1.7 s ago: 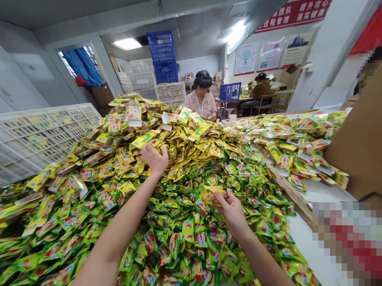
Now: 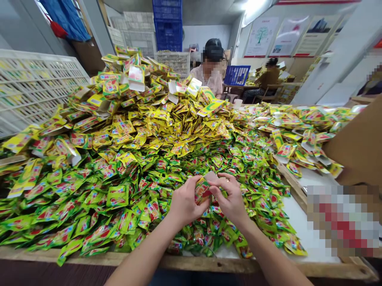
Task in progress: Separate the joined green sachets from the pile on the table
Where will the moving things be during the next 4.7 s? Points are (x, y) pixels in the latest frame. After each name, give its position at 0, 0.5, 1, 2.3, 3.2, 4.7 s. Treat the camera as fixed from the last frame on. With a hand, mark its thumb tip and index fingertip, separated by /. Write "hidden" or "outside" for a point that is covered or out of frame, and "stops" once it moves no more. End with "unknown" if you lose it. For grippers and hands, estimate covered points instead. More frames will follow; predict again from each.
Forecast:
bunch of yellow and green sachets: hidden hidden hidden hidden (221, 179) (209, 191)
small yellow-green carton: (211, 108) (211, 108) (211, 108) (211, 108) (211, 108) (192, 170)
left hand: (207, 197)/(202, 179) (205, 188)/(195, 171) (201, 186)/(196, 175) (185, 149)/(179, 143) (219, 175)/(212, 173) (208, 175)/(198, 165)
right hand: (209, 186)/(207, 185) (211, 183)/(207, 179) (211, 189)/(214, 176) (224, 173)/(224, 174) (234, 173)/(220, 174) (206, 198)/(201, 190)

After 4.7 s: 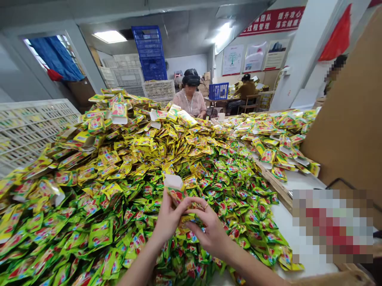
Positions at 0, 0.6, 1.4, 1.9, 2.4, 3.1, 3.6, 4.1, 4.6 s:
bunch of yellow and green sachets: (190, 213) (198, 204) hidden hidden hidden hidden hidden hidden hidden
small yellow-green carton: (175, 193) (189, 213) (193, 210) (191, 204) (239, 138) hidden hidden hidden hidden
bunch of yellow and green sachets: hidden hidden hidden hidden hidden (197, 170) (192, 193) (205, 195) (214, 186)
small yellow-green carton: (187, 118) (187, 118) (187, 118) (187, 118) (187, 118) (187, 118) (187, 118) (187, 118) (194, 113)
left hand: (187, 197)/(179, 187) (183, 223)/(185, 201) (190, 218)/(187, 202) (190, 210)/(181, 193) (173, 199)/(157, 183) (172, 195)/(175, 194) (182, 214)/(192, 206) (194, 201)/(200, 201) (201, 120)/(200, 112)
right hand: (188, 221)/(182, 214) (195, 210)/(193, 203) (196, 207)/(195, 206) (193, 206)/(192, 203) (235, 142)/(242, 138) (202, 174)/(202, 173) (197, 192)/(199, 195) (207, 195)/(204, 195) (208, 186)/(209, 186)

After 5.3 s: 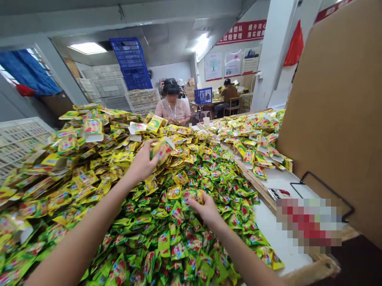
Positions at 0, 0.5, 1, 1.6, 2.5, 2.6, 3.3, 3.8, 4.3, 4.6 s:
bunch of yellow and green sachets: (194, 197) (192, 222) (196, 220) hidden hidden hidden hidden hidden hidden hidden
small yellow-green carton: (162, 150) (181, 208) (184, 233) (179, 228) (179, 231) (181, 231) (215, 179) hidden hidden hidden
bunch of yellow and green sachets: hidden hidden hidden hidden hidden hidden hidden (178, 182) (186, 191) (177, 202)
left hand: (158, 157)/(158, 144) (182, 236)/(173, 207) (177, 248)/(176, 223) (176, 247)/(171, 221) (177, 234)/(172, 222) (181, 238)/(171, 221) (173, 233)/(169, 215) (156, 220)/(162, 214) (162, 198)/(162, 199) (162, 197)/(162, 203)
right hand: (187, 200)/(190, 198) (187, 225)/(188, 212) (189, 230)/(190, 224) (178, 234)/(177, 232) (179, 243)/(177, 237) (181, 244)/(178, 236) (214, 180)/(221, 176) (179, 183)/(174, 180) (184, 192)/(186, 191) (178, 198)/(180, 196)

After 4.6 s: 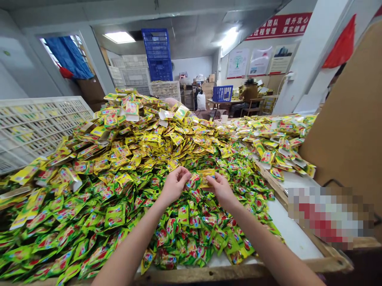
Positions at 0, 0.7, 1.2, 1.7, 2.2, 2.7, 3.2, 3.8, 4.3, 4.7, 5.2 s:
bunch of yellow and green sachets: (202, 179) (200, 186) (203, 184) (200, 186) (216, 186) (201, 196) hidden hidden hidden hidden hidden
small yellow-green carton: (132, 110) (131, 109) (142, 107) (192, 177) (196, 204) (196, 213) (198, 201) (196, 215) (257, 117) hidden hidden
bunch of yellow and green sachets: hidden hidden hidden hidden hidden hidden hidden hidden hidden (193, 175) (203, 184)
left hand: (189, 173)/(188, 178) (154, 124)/(149, 116) (147, 118)/(148, 114) (186, 181)/(183, 171) (205, 218)/(190, 193) (201, 223)/(194, 203) (203, 216)/(195, 196) (197, 222)/(195, 212) (180, 207)/(182, 200) (178, 194)/(183, 192) (178, 193)/(183, 186)
right hand: (205, 175)/(204, 176) (197, 186)/(196, 187) (201, 183)/(199, 181) (195, 195)/(192, 187) (210, 190)/(211, 184) (200, 199)/(200, 195) (196, 208)/(197, 205) (202, 214)/(207, 199) (240, 147)/(246, 139) (194, 178)/(189, 172) (197, 184)/(203, 184)

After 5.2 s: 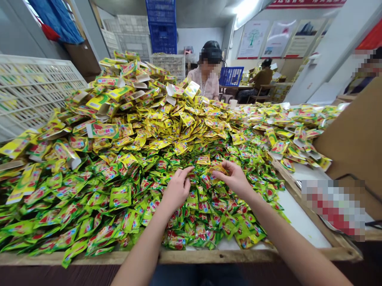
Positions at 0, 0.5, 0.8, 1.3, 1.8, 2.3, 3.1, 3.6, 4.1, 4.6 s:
bunch of yellow and green sachets: (218, 170) (217, 178) (223, 178) (215, 187) (216, 183) (218, 179) (227, 178) (228, 190) (211, 181) hidden
small yellow-green carton: hidden hidden hidden hidden hidden (147, 93) (206, 186) (209, 197) (200, 196) (202, 193)
left hand: (188, 178)/(194, 171) (191, 181)/(190, 178) (190, 168)/(184, 161) (204, 180)/(201, 177) (171, 132)/(172, 131) (155, 98)/(158, 93) (210, 205)/(210, 182) (211, 202)/(205, 186) (207, 201)/(199, 184) (207, 199)/(198, 181)
right hand: (212, 170)/(217, 171) (216, 173)/(219, 176) (221, 173)/(221, 175) (211, 187)/(207, 185) (213, 184)/(211, 188) (214, 178)/(213, 182) (227, 178)/(223, 178) (222, 196)/(217, 187) (209, 184)/(211, 182) (203, 193)/(203, 195)

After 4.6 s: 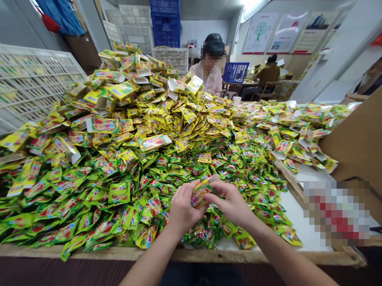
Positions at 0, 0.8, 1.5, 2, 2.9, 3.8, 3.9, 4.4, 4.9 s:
small yellow-green carton: (202, 192) (208, 183) (221, 206) (218, 192) (217, 195) (322, 103) hidden hidden hidden
bunch of yellow and green sachets: hidden hidden hidden hidden hidden hidden hidden (211, 156) (212, 171)
left hand: (207, 199)/(198, 180) (200, 191)/(198, 182) (209, 216)/(208, 189) (211, 207)/(201, 184) (207, 197)/(197, 202) (205, 218)/(208, 201) (208, 206)/(211, 195) (207, 159)/(207, 151) (215, 171)/(210, 165)
right hand: (203, 193)/(203, 195) (218, 189)/(225, 171) (236, 212)/(228, 205) (213, 198)/(211, 176) (207, 197)/(206, 185) (290, 113)/(291, 123) (270, 123)/(268, 130) (214, 158)/(215, 156) (222, 165)/(216, 168)

